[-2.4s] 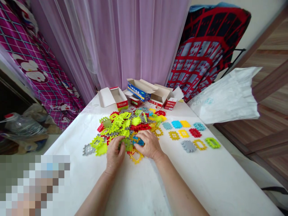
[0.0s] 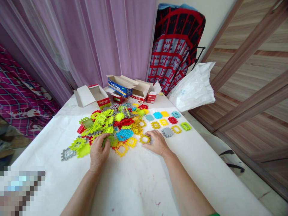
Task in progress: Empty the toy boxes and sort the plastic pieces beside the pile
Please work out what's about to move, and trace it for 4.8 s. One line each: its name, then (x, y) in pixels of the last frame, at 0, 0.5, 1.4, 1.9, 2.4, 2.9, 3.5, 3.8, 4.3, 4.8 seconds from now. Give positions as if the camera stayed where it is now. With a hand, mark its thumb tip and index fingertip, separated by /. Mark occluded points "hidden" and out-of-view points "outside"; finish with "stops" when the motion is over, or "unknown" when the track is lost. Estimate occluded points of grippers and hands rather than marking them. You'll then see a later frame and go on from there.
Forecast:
mustard yellow square frame piece: (145, 139) (145, 139) (144, 139) (156, 125) stops
mustard yellow square frame piece: (142, 124) (142, 124) (142, 124) (142, 124) (142, 124) (142, 124) (142, 124) (142, 124) (143, 125) (148, 135)
right hand: (143, 144)/(145, 136) (148, 146)/(145, 137) (147, 143)/(145, 142) (159, 129)/(156, 128) (157, 128)/(156, 127) (158, 128)/(156, 127) (159, 128)/(156, 127) (153, 126)/(150, 125) (148, 128)/(146, 128) (153, 128)/(149, 129)

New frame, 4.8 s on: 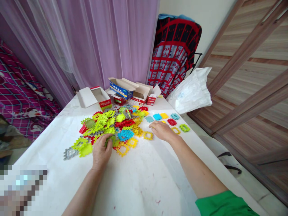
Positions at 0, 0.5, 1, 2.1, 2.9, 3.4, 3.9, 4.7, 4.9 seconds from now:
mustard yellow square frame piece: (148, 136) (147, 136) (148, 137) (156, 124) stops
right hand: (153, 129)/(149, 130) (148, 142)/(149, 135) (152, 140)/(145, 134) (159, 128)/(153, 118) (157, 129)/(149, 124) (154, 131)/(147, 125) (137, 133)/(138, 131) (138, 135)/(140, 129) (137, 136)/(139, 129)

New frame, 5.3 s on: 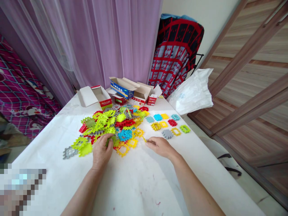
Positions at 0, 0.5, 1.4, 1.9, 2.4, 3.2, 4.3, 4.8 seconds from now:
mustard yellow square frame piece: (147, 141) (149, 138) (148, 137) (149, 137) (150, 137) (152, 133) (155, 126) (155, 125)
right hand: (147, 142)/(147, 144) (149, 140)/(153, 135) (146, 139)/(148, 136) (148, 141)/(152, 137) (151, 143)/(151, 136) (152, 136)/(156, 131) (154, 130)/(159, 125) (156, 129)/(160, 125)

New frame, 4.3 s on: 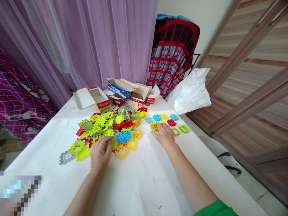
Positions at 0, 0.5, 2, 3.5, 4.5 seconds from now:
bright yellow square frame piece: (138, 134) (138, 134) (146, 141) (147, 137) (163, 123)
right hand: (153, 131)/(158, 126) (156, 130)/(159, 126) (152, 139)/(153, 139) (147, 140)/(150, 134) (163, 126)/(165, 120)

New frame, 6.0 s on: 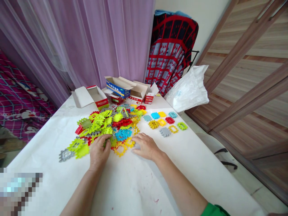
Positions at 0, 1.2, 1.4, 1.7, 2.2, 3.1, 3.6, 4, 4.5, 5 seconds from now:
bright yellow square frame piece: (130, 143) (146, 139) (142, 138) (144, 137) (162, 121) stops
bright yellow square frame piece: (120, 149) (120, 149) (120, 149) (120, 149) (120, 149) (120, 149) (120, 149) (120, 149) (120, 149) (132, 141)
right hand: (133, 150)/(131, 142) (144, 138)/(149, 136) (143, 142)/(143, 135) (146, 142)/(146, 134) (161, 125)/(165, 118) (162, 125)/(165, 116) (161, 125)/(164, 119) (159, 121)/(160, 117) (128, 153)/(121, 149) (136, 143)/(133, 141)

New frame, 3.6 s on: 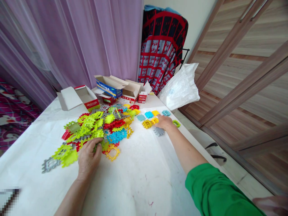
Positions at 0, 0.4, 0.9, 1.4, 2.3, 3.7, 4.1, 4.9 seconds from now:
bright yellow square frame piece: (112, 152) (112, 152) (112, 153) (124, 143) (138, 139) (162, 120) (157, 120) (155, 120)
right hand: (155, 125)/(157, 119) (152, 121)/(153, 116) (121, 156)/(114, 152) (129, 146)/(125, 144) (142, 143)/(140, 136) (158, 122)/(162, 115) (157, 123)/(160, 116) (154, 125)/(158, 117)

